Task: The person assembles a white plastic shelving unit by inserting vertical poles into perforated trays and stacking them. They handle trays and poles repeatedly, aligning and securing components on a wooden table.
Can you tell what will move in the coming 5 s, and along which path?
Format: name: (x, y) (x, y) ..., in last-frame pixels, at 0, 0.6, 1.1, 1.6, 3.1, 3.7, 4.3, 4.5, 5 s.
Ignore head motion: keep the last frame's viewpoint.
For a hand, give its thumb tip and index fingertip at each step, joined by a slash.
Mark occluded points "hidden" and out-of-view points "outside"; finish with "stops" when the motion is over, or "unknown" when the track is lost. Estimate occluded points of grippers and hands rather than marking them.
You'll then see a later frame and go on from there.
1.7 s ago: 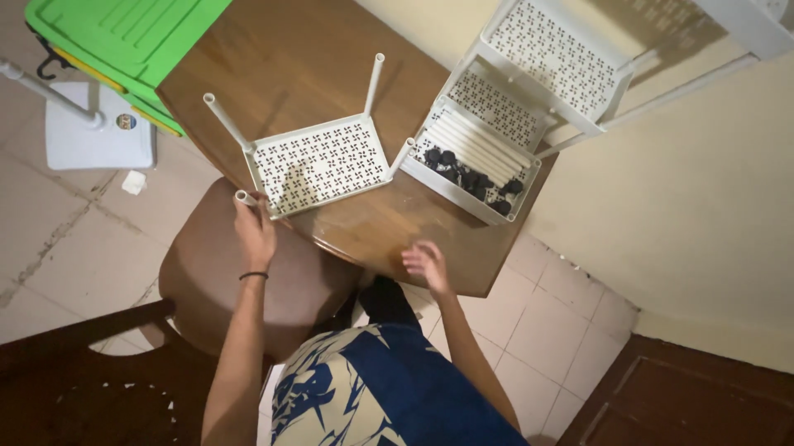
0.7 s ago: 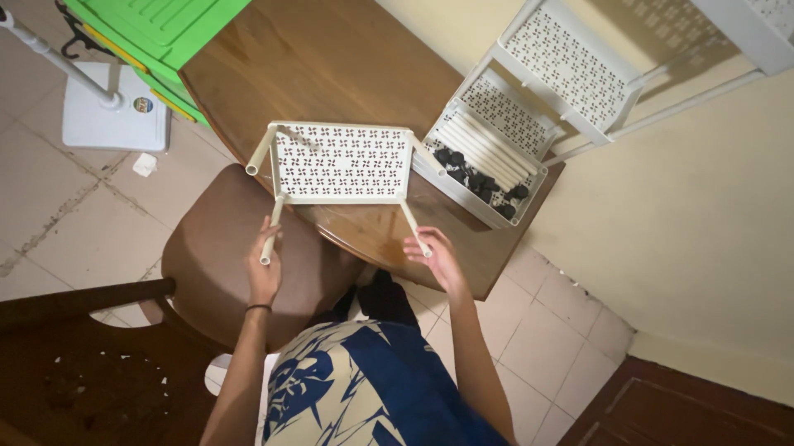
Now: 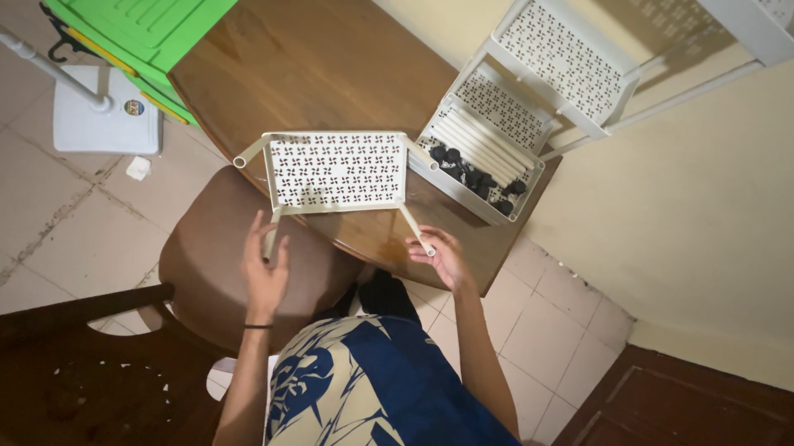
white plastic pole: (421, 152) (426, 169) (418, 195) (418, 204) (418, 234) stops
white plastic pole: (251, 151) (257, 161) (250, 173) (257, 216) (267, 235) (272, 233) (273, 236) (274, 234) (273, 229)
left hand: (286, 241)/(279, 225) (333, 240)/(332, 225) (255, 214)/(231, 206) (272, 230)/(262, 215) (391, 186)/(372, 174) (397, 179)/(365, 176) (398, 178)/(371, 171) (399, 178)/(376, 166) (399, 178)/(377, 163)
right hand: (427, 237)/(420, 228) (424, 249)/(418, 239) (413, 263)/(413, 250) (407, 254)/(407, 246) (426, 229)/(425, 254) (429, 224)/(425, 250) (427, 221)/(423, 248) (423, 223)/(416, 245) (429, 235)/(427, 259)

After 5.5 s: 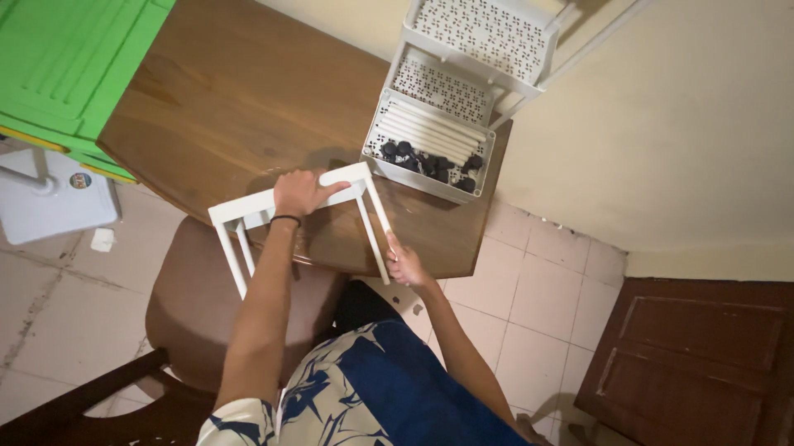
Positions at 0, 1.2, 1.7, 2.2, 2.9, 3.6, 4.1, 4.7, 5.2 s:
white perforated tray with legs: (289, 197) (286, 202) (283, 201) (282, 207) (280, 215) (281, 224) (278, 225) (275, 209) (281, 209)
white plastic pole: (386, 228) (382, 233) (383, 232) (384, 239) (390, 230) (407, 235) (444, 213) (443, 198) (448, 157)
white plastic pole: (234, 266) (230, 273) (232, 274) (229, 279) (242, 293) (252, 304) (305, 336) (303, 306) (311, 286)
left hand: (348, 186)/(324, 178) (346, 187)/(325, 179) (343, 189)/(320, 182) (339, 194)/(316, 185) (337, 192)/(310, 193) (329, 196)/(299, 206) (317, 195)/(293, 191) (304, 184)/(297, 161) (338, 165)/(329, 138)
right hand: (390, 234)/(398, 259) (394, 239)/(400, 264) (394, 242)/(392, 260) (391, 239)/(395, 264) (408, 242)/(400, 260) (417, 246)/(422, 257) (453, 243)/(447, 248) (450, 251)/(446, 253) (461, 211)/(457, 208)

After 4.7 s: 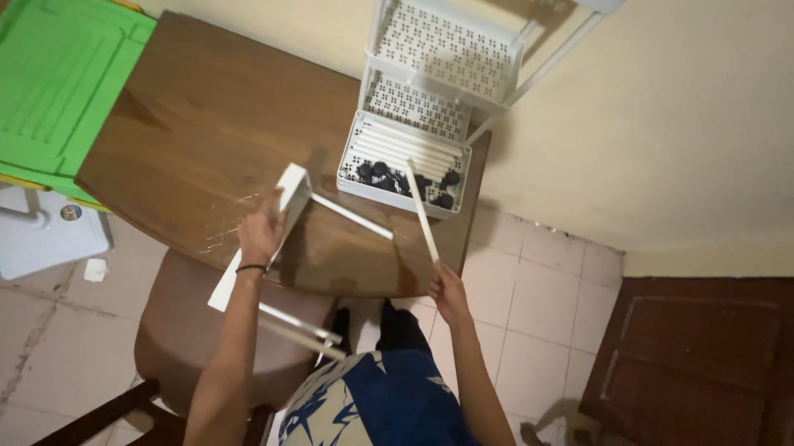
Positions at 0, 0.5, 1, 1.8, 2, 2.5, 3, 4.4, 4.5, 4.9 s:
white perforated tray with legs: (259, 238) (270, 232) (270, 232) (270, 232) (270, 232) (270, 232) (270, 232) (270, 232) (270, 232) (277, 228)
white plastic pole: (423, 217) (424, 176) (427, 137) (425, 134) (426, 138) (418, 136) (416, 135) (416, 135) (416, 135) hidden
white plastic pole: (292, 333) (300, 309) (300, 309) (300, 309) (300, 309) (300, 309) (300, 309) (300, 309) (300, 309) (325, 322)
left hand: (288, 211)/(280, 188) (321, 189)/(310, 164) (373, 159)/(367, 134) (380, 163)/(371, 132) (381, 162)/(367, 133) (374, 156)/(362, 132) (391, 171)/(374, 153) (374, 176)/(368, 159) (352, 193)/(346, 174) (269, 270)/(236, 250)
right hand: (439, 264)/(435, 267) (447, 225)/(444, 221) (457, 186)/(455, 181) (457, 169)/(456, 164) (454, 171)/(453, 164) (446, 169)/(441, 170) (451, 152)/(448, 151) (447, 174)/(453, 170) (432, 186)/(438, 181) (474, 221)/(480, 206)

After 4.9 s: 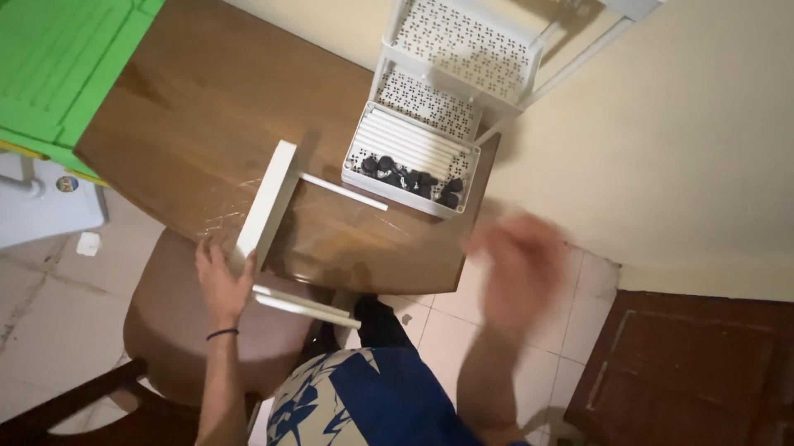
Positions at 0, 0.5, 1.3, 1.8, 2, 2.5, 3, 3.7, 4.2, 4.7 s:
white perforated tray with legs: (266, 211) (251, 213) (249, 214) (241, 228) (238, 233) (203, 274) (238, 217) (237, 206) stops
white plastic pole: (306, 311) (296, 305) (293, 309) (292, 320) (278, 320) (294, 269) (337, 227) (342, 222) (341, 215) (341, 214)
left hand: (254, 254)/(221, 230) (258, 276)/(218, 247) (241, 268)/(222, 253) (237, 272)/(218, 259) (238, 267)/(223, 255) (264, 220)/(248, 193) (297, 179)/(299, 159) (299, 177)/(308, 160) stops
right hand: (467, 220)/(474, 205) (424, 302)/(425, 283) (410, 321)/(419, 289) (332, 329)/(346, 288) (294, 321)/(310, 288) (333, 274)/(336, 268) (363, 221)/(354, 232) (366, 223)/(378, 249) (364, 222)/(381, 251) (360, 223)/(372, 239)

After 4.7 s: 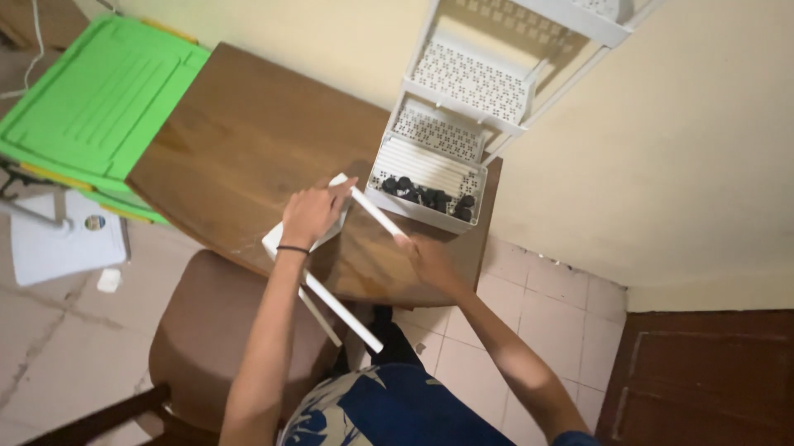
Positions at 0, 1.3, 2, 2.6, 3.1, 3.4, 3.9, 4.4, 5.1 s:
white perforated tray with legs: (308, 218) (309, 216) (313, 213) (314, 220) (318, 222) (320, 224) (320, 226) (321, 230) (329, 232)
white plastic pole: (388, 224) (396, 223) (390, 214) (401, 238) (401, 234) (401, 238) (402, 248) (402, 246) (408, 255)
left hand: (344, 194)/(356, 181) (329, 200)/(354, 162) (345, 189)/(355, 164) (352, 204)/(362, 190) (349, 207)/(364, 192) (355, 207)/(369, 191) (358, 212)/(373, 199) (360, 214)/(373, 199) (361, 221)/(380, 207)
right hand: (397, 238)/(407, 255) (407, 224)/(414, 246) (397, 229)/(414, 245) (410, 238)/(416, 263) (411, 241)/(426, 266) (412, 249)/(419, 270) (425, 263)/(412, 267) (424, 257)/(426, 281) (425, 269)/(419, 281)

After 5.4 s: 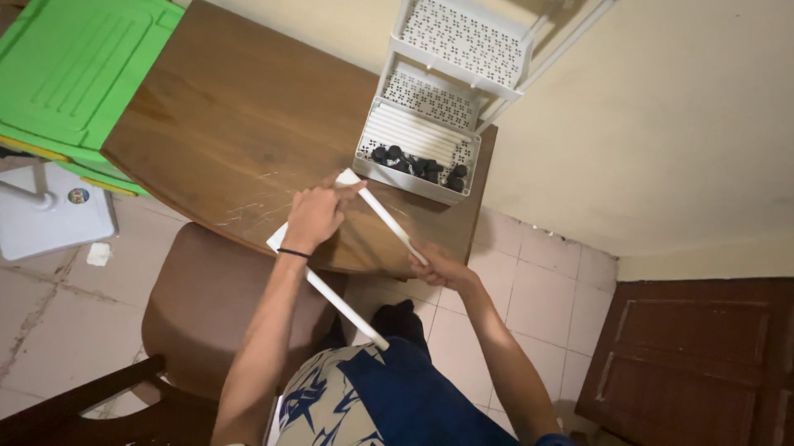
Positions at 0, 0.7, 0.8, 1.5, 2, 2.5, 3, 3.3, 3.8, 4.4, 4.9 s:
white perforated tray with legs: (314, 213) (302, 188) (302, 182) (308, 168) (311, 172) (315, 177) (301, 187) stops
white plastic pole: (396, 229) (380, 179) (380, 173) (400, 167) (419, 160) (462, 188) (447, 169) (422, 151) (416, 147) (417, 153) (418, 154)
left hand: (343, 205)/(365, 184) (322, 162)/(335, 141) (322, 157)/(337, 136) (331, 151)/(346, 125) (334, 158)/(350, 130) (344, 161)/(343, 127) (380, 143)/(381, 119) (377, 159)/(376, 140) (396, 162)/(397, 144) stops
right hand: (414, 241)/(415, 263) (393, 197)/(404, 199) (395, 193)/(407, 194) (447, 180)/(455, 203) (461, 194)/(456, 205) (497, 226)/(493, 228) (485, 197)/(481, 203) (469, 173)/(470, 183) (450, 157)/(448, 162) (454, 166)/(460, 151) (454, 164)/(458, 149)

